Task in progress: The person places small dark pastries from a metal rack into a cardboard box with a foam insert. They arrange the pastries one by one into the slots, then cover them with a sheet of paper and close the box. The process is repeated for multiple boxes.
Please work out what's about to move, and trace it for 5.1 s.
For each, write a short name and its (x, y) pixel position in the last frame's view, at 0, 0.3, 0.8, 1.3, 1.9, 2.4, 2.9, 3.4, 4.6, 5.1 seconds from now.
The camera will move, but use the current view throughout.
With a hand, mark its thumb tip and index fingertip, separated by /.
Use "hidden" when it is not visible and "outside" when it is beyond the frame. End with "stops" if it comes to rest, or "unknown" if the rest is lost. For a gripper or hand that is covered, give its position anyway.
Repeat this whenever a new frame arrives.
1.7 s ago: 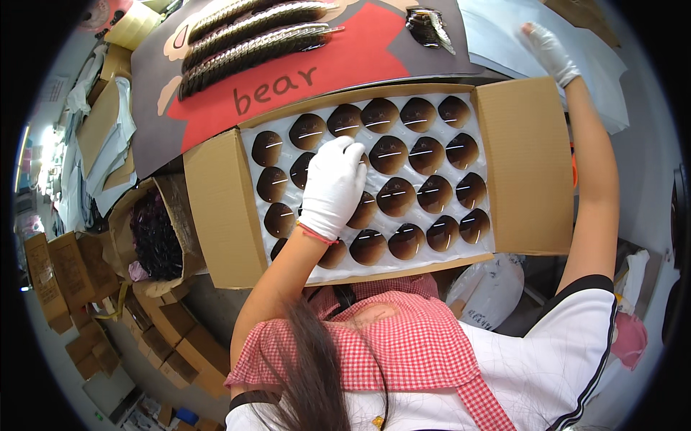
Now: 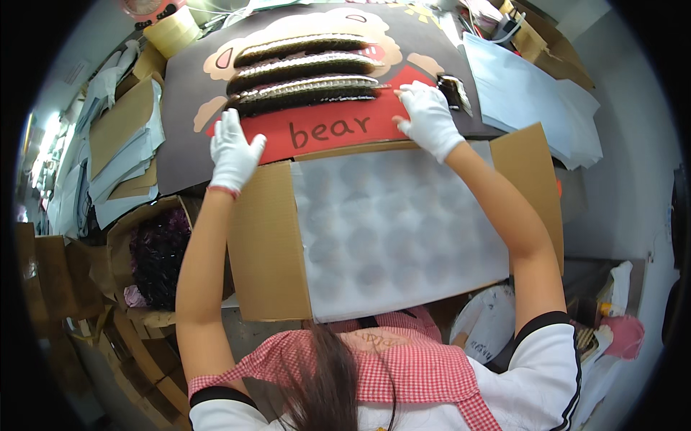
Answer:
stack of brown lenses: (306, 95) (323, 90) (345, 109) (334, 208) (340, 266) (358, 236) (375, 247) (337, 292) (364, 280) (339, 315)
left hand: (268, 141)/(237, 109) (282, 121)/(264, 95) (344, 117)/(331, 100) (347, 187)/(328, 160) (341, 241)/(332, 214) (353, 210)/(346, 192) (390, 239)/(380, 210) (338, 259)/(345, 243) (385, 281)/(379, 256) (342, 287)/(354, 278)
right hand: (398, 119)/(399, 96) (367, 89)/(368, 78) (342, 85)/(351, 82) (369, 191)/(370, 195) (368, 180)/(374, 174) (470, 171)/(474, 167) (399, 258)/(403, 249) (357, 232)/(362, 225) (383, 293)/(389, 284) (406, 254)/(412, 250)

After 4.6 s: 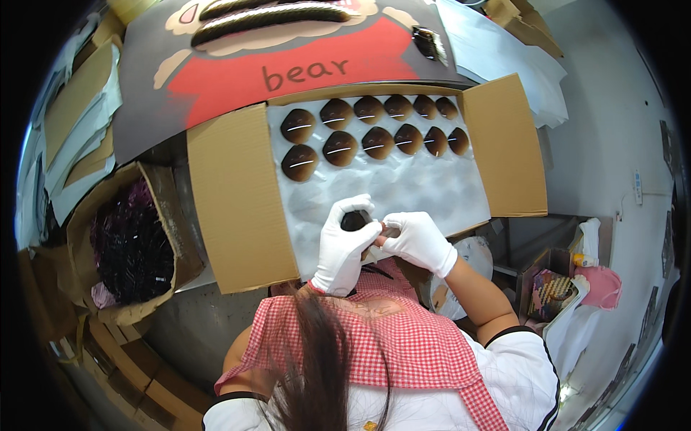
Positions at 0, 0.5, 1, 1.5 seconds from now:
stack of brown lenses: (356, 224) (333, 268) (361, 224) (350, 239)
left hand: (376, 226)/(365, 200) (329, 238)/(338, 229) (367, 208)/(355, 181) (363, 239)/(357, 216)
right hand: (373, 240)/(377, 231) (390, 199)/(396, 194) (473, 186)/(477, 182) (366, 262)/(370, 252)

